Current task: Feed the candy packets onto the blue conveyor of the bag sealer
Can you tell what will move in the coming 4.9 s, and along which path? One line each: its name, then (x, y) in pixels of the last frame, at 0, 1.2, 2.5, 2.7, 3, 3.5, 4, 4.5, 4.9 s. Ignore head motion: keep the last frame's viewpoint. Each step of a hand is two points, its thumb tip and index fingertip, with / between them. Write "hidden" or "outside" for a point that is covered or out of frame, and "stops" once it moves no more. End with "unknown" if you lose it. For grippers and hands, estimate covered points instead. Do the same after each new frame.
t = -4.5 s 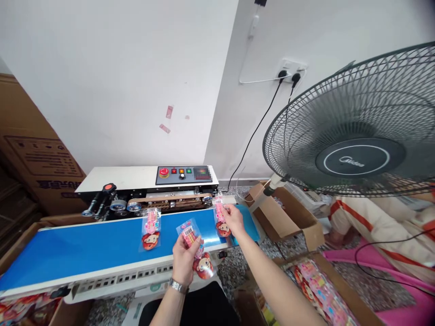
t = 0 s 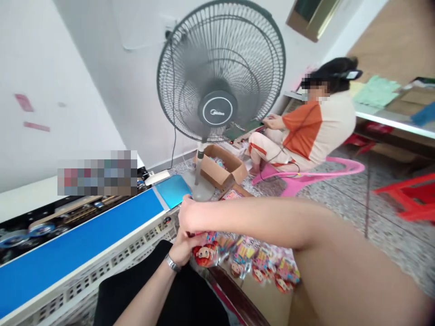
bunch of pink candy packets: (207, 248) (134, 212) (121, 219) (117, 218) (121, 217) (116, 219) (120, 218) stops
pink candy packet: hidden hidden (145, 205) (155, 193) (140, 201) (72, 237) (72, 237) (72, 237) hidden
left hand: (206, 236)/(203, 224) (133, 209)/(128, 203) (119, 212)/(114, 210) (115, 213)/(111, 212) (116, 213)/(112, 210) (116, 213)/(110, 212) (119, 212)/(113, 210) stops
right hand: (174, 217)/(175, 221) (144, 202)/(147, 198) (142, 197)/(145, 192) (152, 189)/(157, 181) (139, 192)/(141, 187) (144, 189)/(146, 192) (137, 190)/(138, 188) (147, 184)/(150, 188) (149, 183)/(150, 184)

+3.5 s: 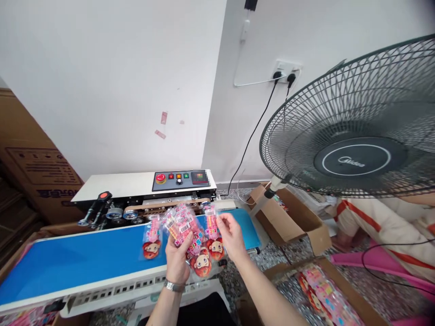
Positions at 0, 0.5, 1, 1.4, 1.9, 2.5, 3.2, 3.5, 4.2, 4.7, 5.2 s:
pink candy packet: hidden hidden (217, 228) (214, 224) (163, 233) (163, 233) hidden hidden hidden hidden hidden
pink candy packet: hidden hidden hidden hidden hidden (207, 238) (177, 237) (165, 236) (165, 236) hidden hidden
pink candy packet: hidden hidden hidden hidden hidden hidden hidden (202, 242) (206, 225) (154, 236) (154, 236)
left hand: (191, 232)/(183, 225) (193, 233)/(185, 225) (192, 234)/(184, 226) (195, 234)/(186, 227) (199, 237)/(190, 228) (190, 233)/(187, 227) stops
right hand: (220, 217)/(218, 219) (210, 213)/(209, 210) (223, 212)/(222, 216) (218, 208)/(216, 208) (205, 227)/(206, 225) (211, 227)/(211, 229) (200, 234)/(202, 218) (200, 237)/(202, 222) (211, 218)/(213, 209) (204, 232)/(206, 229) unknown

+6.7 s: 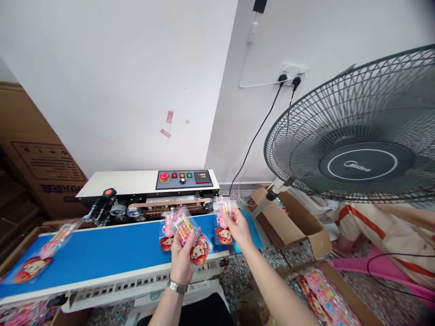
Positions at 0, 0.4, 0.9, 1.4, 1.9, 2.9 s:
bunch of pink candy packets: (190, 237) (193, 237) (201, 240) (195, 238) (192, 240) (222, 223)
pink candy packet: (223, 223) (209, 227) (158, 234) (158, 234) (158, 234) hidden
pink candy packet: hidden hidden hidden (225, 223) (183, 218) (183, 218)
pink candy packet: hidden hidden hidden hidden (211, 231) (149, 235)
left hand: (194, 232)/(189, 225) (196, 235)/(193, 227) (202, 237)/(199, 229) (194, 234)/(192, 229) (198, 234)/(195, 228) (195, 232)/(197, 226)
right hand: (222, 215)/(222, 214) (211, 214)/(212, 208) (206, 227)/(210, 231) (226, 212)/(226, 214) (211, 225)/(209, 222) (221, 215)/(225, 208)

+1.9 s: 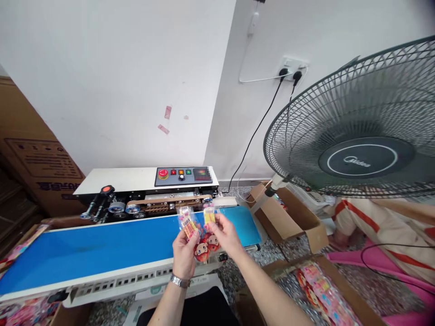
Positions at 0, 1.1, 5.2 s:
bunch of pink candy packets: (193, 235) (222, 219) hidden
pink candy packet: (211, 226) (150, 231) hidden
left hand: (199, 230)/(196, 224) (196, 228)/(197, 222) outside
right hand: (212, 221)/(209, 218) (222, 211)/(225, 204) unknown

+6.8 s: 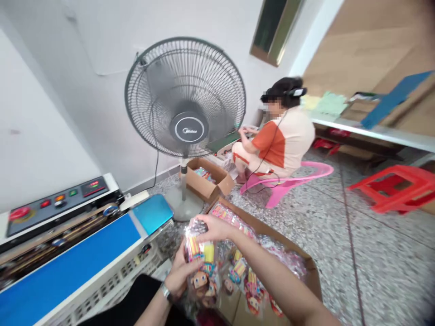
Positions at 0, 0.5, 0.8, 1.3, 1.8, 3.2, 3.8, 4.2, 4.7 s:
bunch of colorful candy packets: (201, 263) (161, 235) (152, 235) (141, 237) (123, 237) (99, 254) (99, 253) (94, 253) (92, 255)
yellow and blue candy packet: hidden hidden hidden (149, 238) (143, 231) outside outside hidden hidden
left hand: (201, 260)/(195, 236) (162, 236)/(153, 223) (153, 235)/(143, 224) (144, 240)/(133, 224) (130, 241)/(118, 229) (105, 256)/(94, 245) (105, 255)/(93, 246) (105, 257)/(91, 246) (105, 257)/(89, 248)
right hand: (196, 244)/(190, 227) (171, 237)/(178, 218) (166, 230)/(167, 222) (155, 224)/(156, 225) (146, 227)/(152, 223) (118, 224)/(119, 228) (116, 227)/(121, 229) (109, 218)/(114, 219) (111, 215)/(115, 218)

